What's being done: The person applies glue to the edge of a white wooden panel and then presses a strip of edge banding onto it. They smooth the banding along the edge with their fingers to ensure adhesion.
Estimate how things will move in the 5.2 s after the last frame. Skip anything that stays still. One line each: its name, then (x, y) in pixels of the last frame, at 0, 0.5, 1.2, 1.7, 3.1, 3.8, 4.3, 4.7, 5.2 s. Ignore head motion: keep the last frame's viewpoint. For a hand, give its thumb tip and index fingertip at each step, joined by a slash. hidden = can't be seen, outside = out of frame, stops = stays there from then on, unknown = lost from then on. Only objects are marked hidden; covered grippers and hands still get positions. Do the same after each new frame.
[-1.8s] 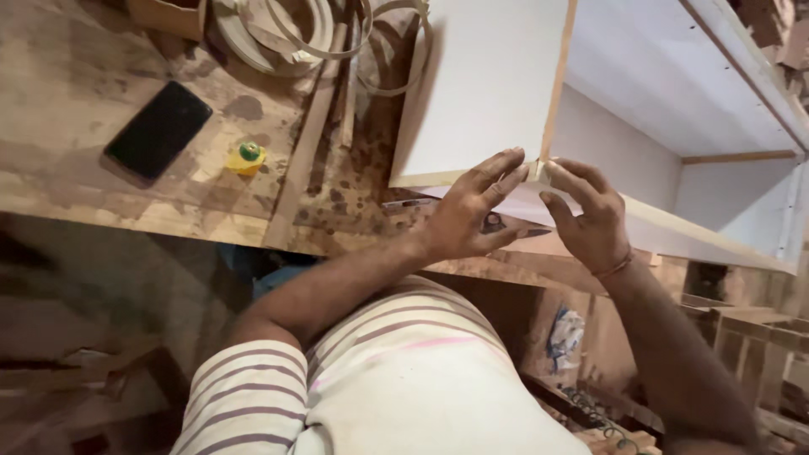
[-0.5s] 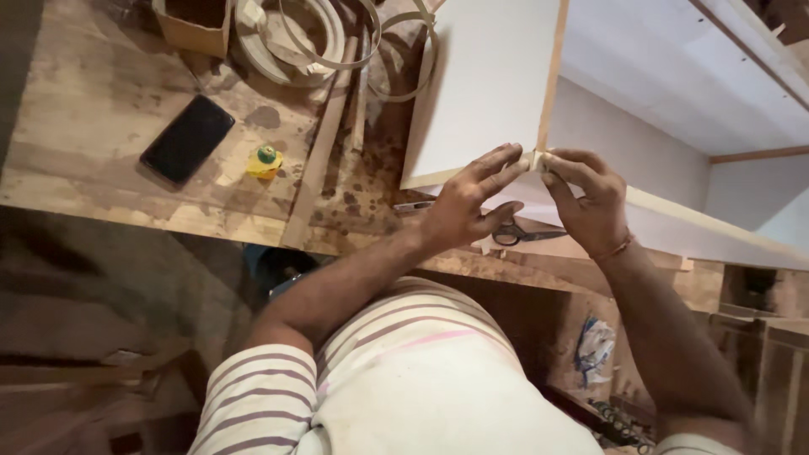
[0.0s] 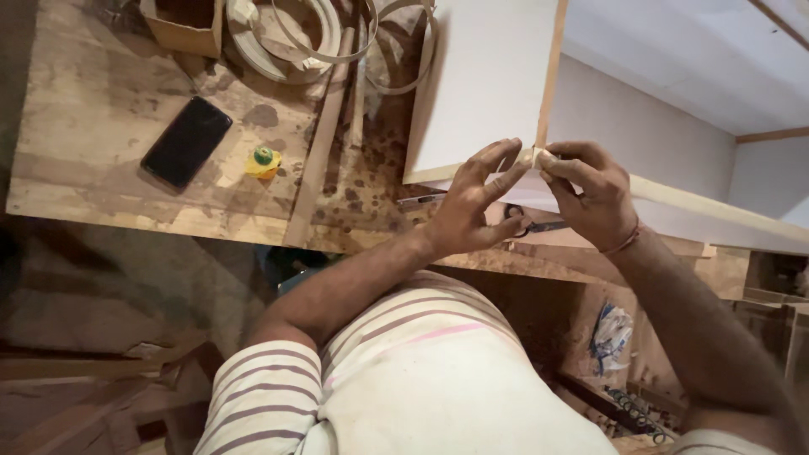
cream edge banding strip: (461, 171) (452, 180) (452, 158) (459, 184) (515, 172) (509, 169) (493, 164) stops
left hand: (528, 220)/(529, 161) (527, 201)/(527, 140) (522, 184)/(535, 163) (523, 195)/(537, 171) (495, 212)/(553, 191) (500, 211)/(551, 194) (488, 203)/(555, 189) (506, 208)/(551, 191) (507, 215)/(545, 195)
right hand: (543, 172)/(542, 161) (549, 166)/(554, 145) (542, 180)/(545, 167) (541, 195)/(546, 172) (521, 197)/(571, 205) (533, 196)/(560, 207) (512, 191)/(570, 205) (518, 196)/(565, 204) (528, 199)/(554, 205)

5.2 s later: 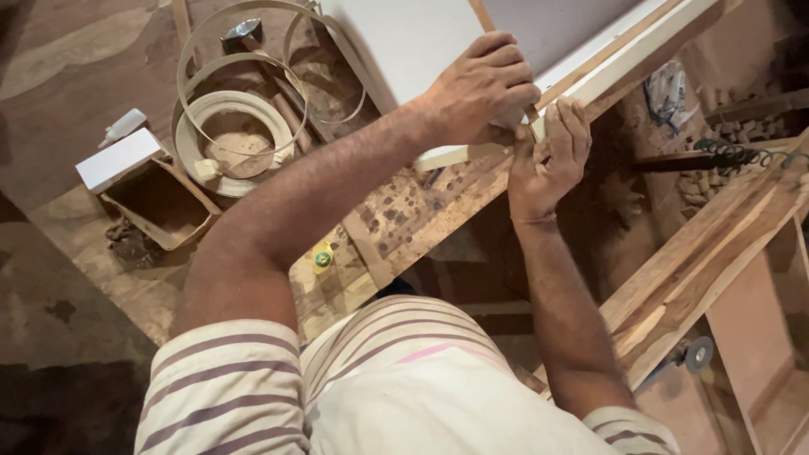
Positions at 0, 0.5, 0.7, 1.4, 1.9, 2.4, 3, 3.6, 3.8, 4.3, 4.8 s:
cream edge banding strip: (463, 153) (470, 160) (470, 155) (475, 158) (473, 157) (465, 163) (495, 169) stops
left hand: (510, 142)/(532, 99) (512, 125)/(515, 101) (510, 127)/(517, 95) (508, 131)/(523, 95) (498, 134)/(529, 74) (507, 132)/(518, 99) (514, 146)/(560, 76) (376, 149)/(388, 136) (371, 140)/(391, 141) (410, 129)/(381, 112) (467, 116)/(413, 78)
right hand: (518, 126)/(548, 110) (510, 128)/(548, 106) (510, 156)/(555, 142) (497, 145)/(505, 143) (479, 147)/(496, 148) (481, 147)/(494, 142) (479, 181)/(487, 181) (591, 157)/(570, 80) (603, 170)/(559, 96) (623, 168)/(575, 112) (628, 156)/(578, 101)

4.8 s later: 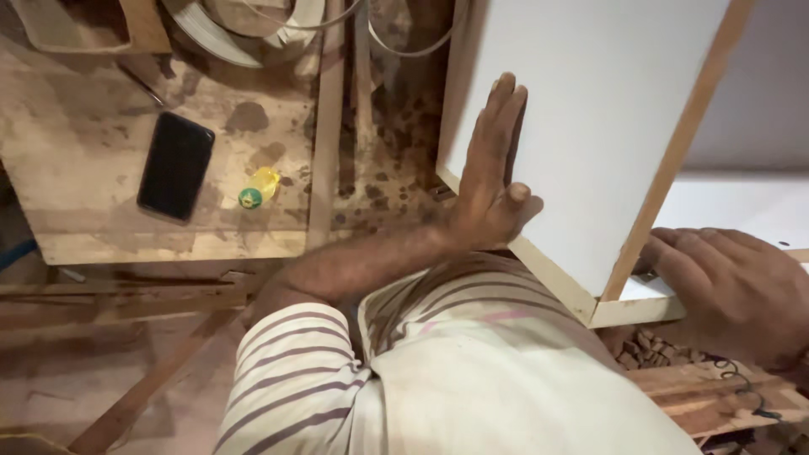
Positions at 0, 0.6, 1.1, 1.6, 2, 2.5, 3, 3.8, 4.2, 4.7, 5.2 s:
cream edge banding strip: (525, 253) (525, 253) (525, 253) (525, 253) (525, 253) (525, 253) (449, 233) (454, 229) (462, 228) (452, 229) (490, 222)
left hand: (536, 188)/(515, 98) (585, 251)/(587, 124) (598, 260)/(592, 134) (562, 242)/(559, 143) (584, 255)/(576, 155) (615, 237)/(591, 102) (561, 276)/(519, 149) (576, 265)/(521, 133) (554, 268)/(516, 139) (570, 263)/(512, 129) (520, 322)/(514, 278)
right hand: (640, 323)/(643, 238) (613, 325)/(621, 226) (608, 278)/(621, 230) (606, 276)/(596, 244) (600, 262)/(614, 245) (609, 263)/(599, 239) (602, 273)/(590, 228) (601, 256)/(596, 217) (597, 261)/(597, 223) (575, 264)/(580, 223) (602, 268)/(616, 252)

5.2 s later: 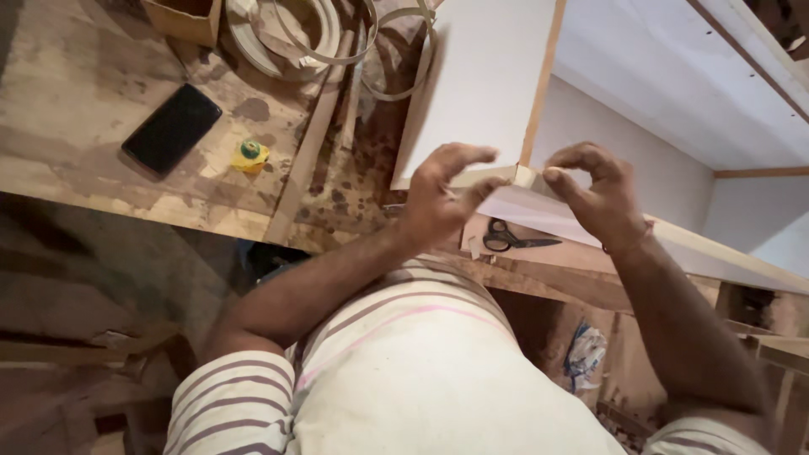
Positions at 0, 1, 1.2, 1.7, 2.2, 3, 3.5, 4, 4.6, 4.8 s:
cream edge banding strip: (468, 178) (468, 178) (468, 178) (468, 178) (468, 178) (467, 180) (443, 172) (450, 178) (462, 184) (460, 185)
left hand: (501, 185)/(497, 157) (446, 175)/(444, 201) (455, 187)/(459, 191) (466, 220)/(465, 216) (460, 197)/(454, 207) (477, 195)/(474, 189) (512, 228)/(496, 152) (532, 281)/(507, 177) (500, 256)/(458, 176) (519, 267)/(473, 176)
right hand: (545, 173)/(551, 167) (556, 187)/(563, 182) (539, 182)/(547, 172) (537, 179)/(538, 176) (546, 180)/(543, 183) (532, 175)/(539, 163) (506, 193)/(527, 152) (519, 187)/(532, 156) (541, 162)/(534, 178) (539, 162)/(536, 181)

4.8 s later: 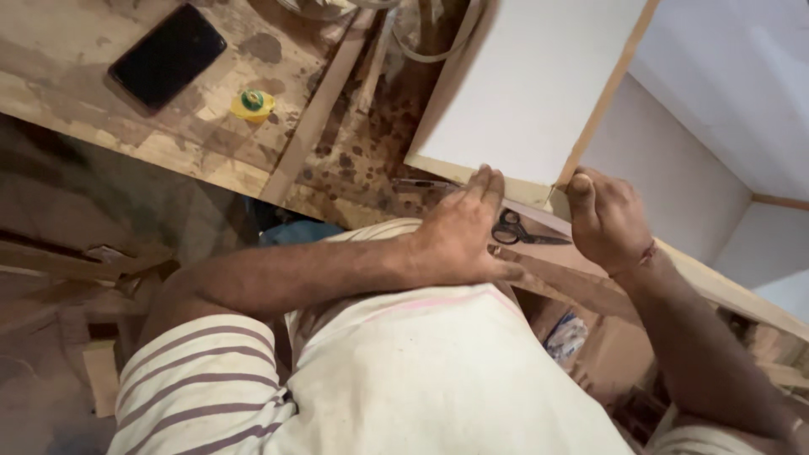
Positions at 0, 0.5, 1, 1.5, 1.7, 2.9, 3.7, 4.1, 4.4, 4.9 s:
cream edge banding strip: (480, 178) (481, 167) (494, 180) (482, 180) (480, 180) (484, 145) stops
left hand: (526, 282)/(496, 172) (499, 253)/(497, 181) (440, 188)/(423, 143) (474, 213)/(448, 165) (485, 231)/(456, 162) (425, 102)/(420, 86) (512, 123)/(505, 61) (508, 96)/(513, 31) (482, 104)/(466, 57) (546, 125)/(558, 48)
right hand: (576, 174)/(564, 190) (583, 164)/(575, 192) (580, 167)/(581, 196) (569, 171)/(567, 195) (569, 174)/(562, 196) (578, 152)/(575, 186) (577, 145)/(564, 174) (581, 144)/(573, 172) (578, 143)/(579, 176) (581, 138)/(578, 167)

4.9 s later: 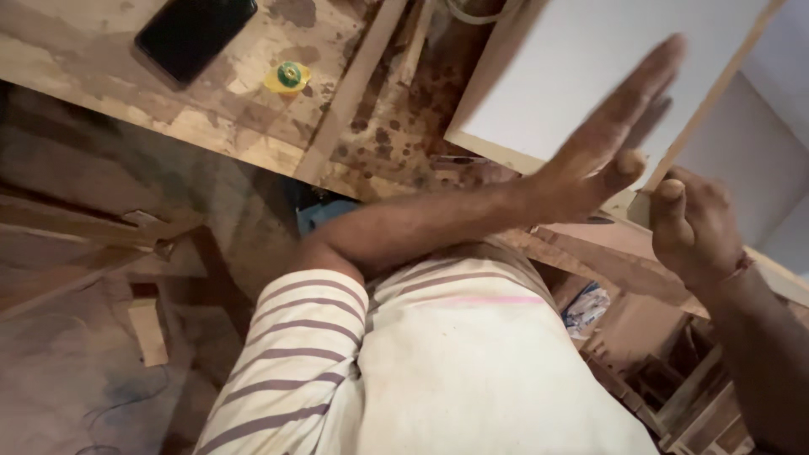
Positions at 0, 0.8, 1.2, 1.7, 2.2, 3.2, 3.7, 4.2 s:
cream edge banding strip: (526, 164) (526, 164) (526, 164) (526, 164) (526, 164) (496, 169) (494, 167) (493, 156)
left hand: (627, 168)/(649, 73) (493, 90)/(479, 60) (530, 110)/(521, 58) (595, 129)/(586, 62) (658, 170)/(657, 79) (560, 265)/(597, 193) (555, 243)/(594, 169) (530, 249)/(590, 183)
right hand: (665, 180)/(650, 198) (657, 208)/(640, 207) (652, 222)/(623, 209) (643, 219)/(616, 213) (625, 209)/(610, 208) (601, 192)/(592, 183) (603, 173)/(598, 187) (594, 185)/(592, 173)

